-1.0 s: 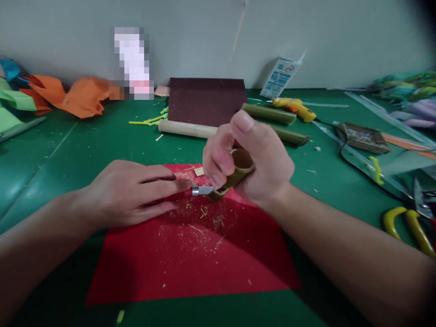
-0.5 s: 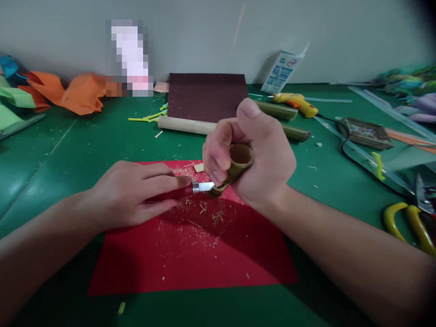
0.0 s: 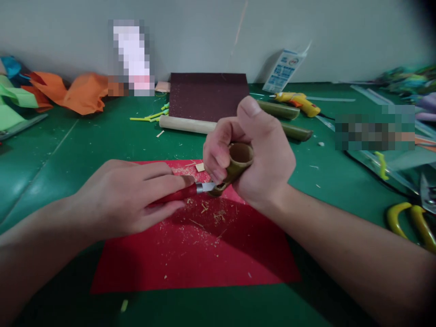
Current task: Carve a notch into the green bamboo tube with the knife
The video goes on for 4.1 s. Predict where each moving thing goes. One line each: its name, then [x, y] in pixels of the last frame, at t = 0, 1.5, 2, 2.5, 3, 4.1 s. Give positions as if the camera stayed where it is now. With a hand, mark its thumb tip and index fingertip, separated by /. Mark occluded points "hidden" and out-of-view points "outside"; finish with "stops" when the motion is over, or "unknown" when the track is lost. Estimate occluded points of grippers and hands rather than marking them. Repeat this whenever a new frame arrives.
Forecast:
red-handled carving knife: [184, 193] [191, 200] [185, 199] [185, 200] [183, 198] [190, 200]
left hand: [180, 197]/[188, 183] [194, 204]/[200, 191] [182, 205]/[194, 191] [185, 205]/[200, 187] [183, 205]/[201, 189] [195, 207]/[204, 183]
right hand: [235, 88]/[228, 164] [262, 74]/[227, 159] [231, 98]/[225, 160] [217, 112]/[224, 158] [218, 146]/[229, 156] [220, 133]/[225, 162]

